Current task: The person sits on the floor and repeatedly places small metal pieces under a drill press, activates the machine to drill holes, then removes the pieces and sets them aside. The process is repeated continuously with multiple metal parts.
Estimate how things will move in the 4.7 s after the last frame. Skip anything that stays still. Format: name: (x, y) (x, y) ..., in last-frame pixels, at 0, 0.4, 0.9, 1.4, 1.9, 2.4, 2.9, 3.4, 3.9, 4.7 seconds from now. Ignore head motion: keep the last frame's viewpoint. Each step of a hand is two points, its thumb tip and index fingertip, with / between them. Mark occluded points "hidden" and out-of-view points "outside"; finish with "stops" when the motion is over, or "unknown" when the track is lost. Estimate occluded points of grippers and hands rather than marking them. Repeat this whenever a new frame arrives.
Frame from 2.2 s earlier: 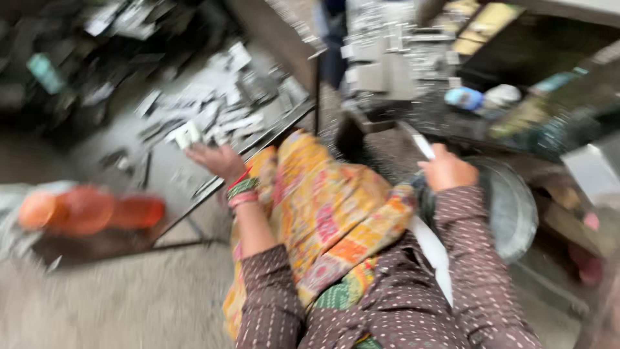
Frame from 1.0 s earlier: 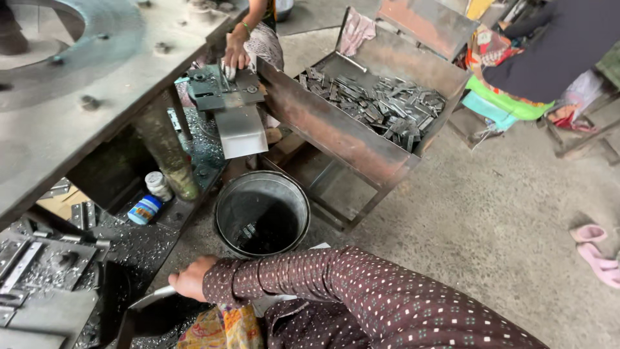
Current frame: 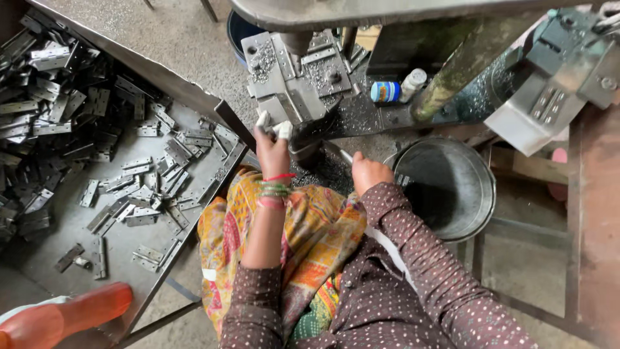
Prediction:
metal drill press lever: (346, 157) (346, 151) (346, 150) (349, 168) (353, 169) (352, 157) (351, 157) (351, 165) (344, 151) (346, 152)
steel butt hinge: (274, 126) (283, 106) (288, 70) (288, 60) (285, 49) (284, 48) (281, 41) (284, 46) (308, 112) (286, 97)
left hand: (287, 127)/(268, 114) (307, 125)/(289, 107) (305, 98)/(301, 93) (306, 97)/(301, 89) (300, 84)/(298, 79) (294, 92)/(298, 94) (292, 81)/(295, 82) (290, 81)/(293, 83) (316, 132)/(312, 120) (300, 123)/(284, 110)
right hand: (361, 165)/(362, 164) (357, 167)/(364, 159) (353, 169)/(365, 156) (352, 182)/(362, 172) (350, 180)/(363, 172) (351, 173)/(367, 166) (351, 174)/(368, 167) (350, 177)/(362, 170) (352, 151)/(361, 136) (354, 150)/(359, 140)

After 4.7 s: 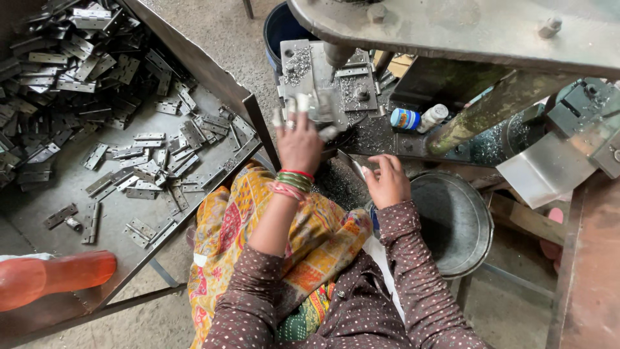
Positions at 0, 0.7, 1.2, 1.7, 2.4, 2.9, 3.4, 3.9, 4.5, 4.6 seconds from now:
metal drill press lever: (357, 170) (358, 168) (357, 186) (359, 187) (359, 186) (373, 158) (390, 161) (389, 160) (365, 170) (363, 169)
steel butt hinge: (312, 105) (323, 85) (323, 79) (322, 66) (322, 63) hidden hidden hidden hidden hidden
steel butt hinge: hidden hidden hidden hidden hidden hidden (158, 161) (159, 168) (306, 102) (322, 111)
left hand: (320, 132)/(307, 117) (327, 111)/(326, 108) (328, 112)/(327, 111) (328, 105)/(329, 103) (324, 100)/(325, 103) (226, 161)/(211, 152) (173, 161)/(160, 161) (161, 178)/(142, 178) (303, 107)/(299, 98) (315, 116)/(309, 102)
right hand: (366, 169)/(373, 161) (366, 171)/(372, 164) (353, 200)/(366, 192) (358, 199)/(369, 194) (355, 198)/(367, 192) (373, 179)/(388, 172) (386, 178)/(401, 172) (385, 177)/(399, 173) (360, 190)/(379, 176) (358, 190)/(376, 176)

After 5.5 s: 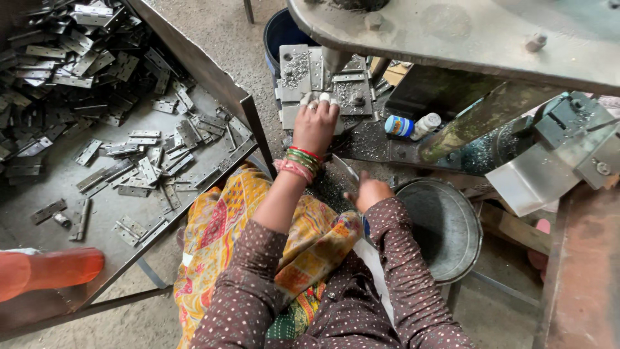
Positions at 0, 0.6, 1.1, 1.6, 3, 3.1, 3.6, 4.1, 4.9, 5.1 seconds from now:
metal drill press lever: (351, 174) (350, 172) (353, 177) (353, 181) (354, 175) (355, 174) (353, 173) (355, 174) (356, 178) (352, 190)
steel butt hinge: (324, 97) (322, 101) (318, 79) (318, 72) (322, 112) (323, 119) (319, 100) (322, 100) (323, 93) (322, 89)
left hand: (333, 114)/(334, 106) (329, 137)/(328, 120) (323, 112)/(322, 108) (323, 115)/(324, 115) (327, 145)/(327, 138) (331, 150)/(330, 135) (323, 119)/(321, 106) (330, 126)/(326, 125) (326, 123)/(325, 121) (327, 116)/(325, 114)
right hand: (347, 194)/(365, 181) (347, 196)/(365, 181) (349, 196)/(366, 186) (348, 196)/(365, 187) (348, 179)/(363, 164) (349, 180)/(363, 165) (350, 180)/(362, 169) (351, 180)/(361, 169) (349, 192)/(366, 187) (350, 200)/(362, 196)

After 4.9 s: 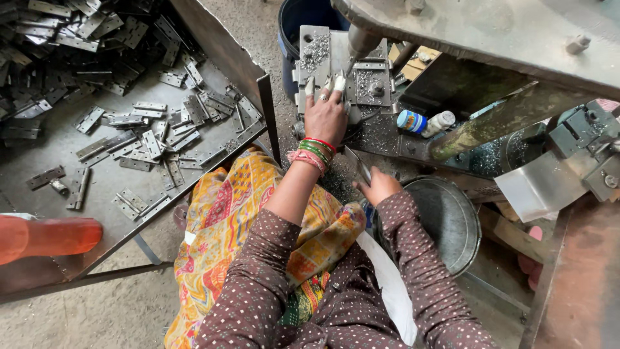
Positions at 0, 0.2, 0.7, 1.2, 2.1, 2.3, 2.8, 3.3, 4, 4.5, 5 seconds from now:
metal drill press lever: (362, 171) (357, 182) (360, 177) (361, 168) (351, 164) (351, 163) (354, 161) (351, 161) (353, 162) (340, 164) (363, 175)
steel butt hinge: (340, 80) (339, 76) (338, 59) (339, 58) hidden hidden hidden hidden hidden hidden hidden
steel butt hinge: hidden hidden hidden hidden (156, 138) (156, 138) (173, 138) (173, 131) (167, 136) (275, 119) (372, 170)
left hand: (340, 112)/(339, 109) (342, 105)/(340, 103) (339, 91)/(339, 91) (338, 97)/(338, 98) (187, 153)/(171, 147) (176, 151)/(158, 146) (176, 152)/(161, 144) (179, 142)/(179, 138) (168, 150)/(165, 141) (262, 138)/(263, 123) (358, 184)/(355, 171)
right hand: (355, 185)/(372, 180) (354, 192)/(366, 189) (355, 188)/(369, 186) (358, 185)/(377, 182) (374, 174)/(389, 175) (378, 178)/(391, 178) (385, 179)/(397, 180) (382, 180)/(395, 179) (380, 184)/(391, 184) (381, 168)/(384, 160) (386, 169)/(379, 170)

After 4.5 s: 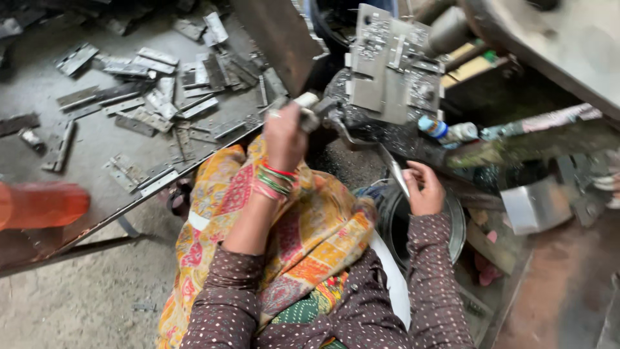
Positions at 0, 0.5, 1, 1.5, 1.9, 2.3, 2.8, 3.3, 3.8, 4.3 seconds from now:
metal drill press lever: (396, 173) (421, 189) (421, 189) (421, 189) (423, 184) (405, 175) (386, 182) (391, 183) (400, 178) (400, 176)
steel butt hinge: (318, 107) (401, 175) (388, 178) (400, 172) (393, 100) (386, 55) (389, 53) (389, 38) (393, 30) (390, 40)
left hand: (294, 123)/(301, 108) (386, 187)/(386, 173) (371, 179)/(379, 169) (387, 198)/(396, 190) (383, 126)/(397, 106) (375, 99)/(371, 97) (374, 102)/(371, 101) (376, 88)/(373, 85) (376, 78)/(373, 80) (374, 80)/(371, 82)
right hand: (406, 173)/(409, 164) (408, 173)/(399, 172) (399, 176)/(392, 176) (402, 172)/(392, 168) (386, 174)/(392, 162) (369, 181)/(384, 176) (360, 187)/(370, 185) (363, 186)/(374, 184) (368, 183)/(380, 183) (367, 182)/(381, 179)

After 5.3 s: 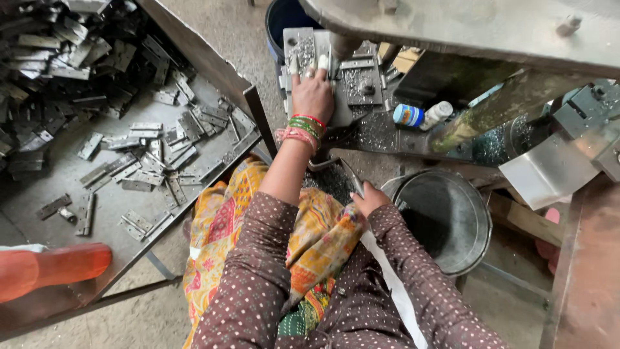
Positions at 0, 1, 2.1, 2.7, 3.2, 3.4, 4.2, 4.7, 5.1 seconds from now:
metal drill press lever: (356, 182) (359, 163) (361, 164) (364, 164) (365, 165) (365, 165) (359, 179) (359, 180) (365, 168)
steel butt hinge: (324, 52) (327, 95) (343, 94) (343, 106) (331, 101) (334, 102) (329, 73) (327, 63) (329, 57)
left hand: (325, 90)/(326, 94) (326, 119)/(326, 105) (345, 106)/(333, 104) (347, 126)/(334, 109) (348, 132)/(336, 116) (347, 128)/(339, 123) (334, 105)/(333, 102) (334, 101)/(333, 99) (333, 95)/(334, 94)
right hand: (352, 194)/(365, 187) (367, 164)/(377, 153) (370, 166)/(378, 157) (369, 168)/(377, 159) (368, 167)/(375, 161) (369, 167)/(375, 161) (353, 192)/(369, 179) (356, 191)/(369, 184) (358, 186)/(376, 174)

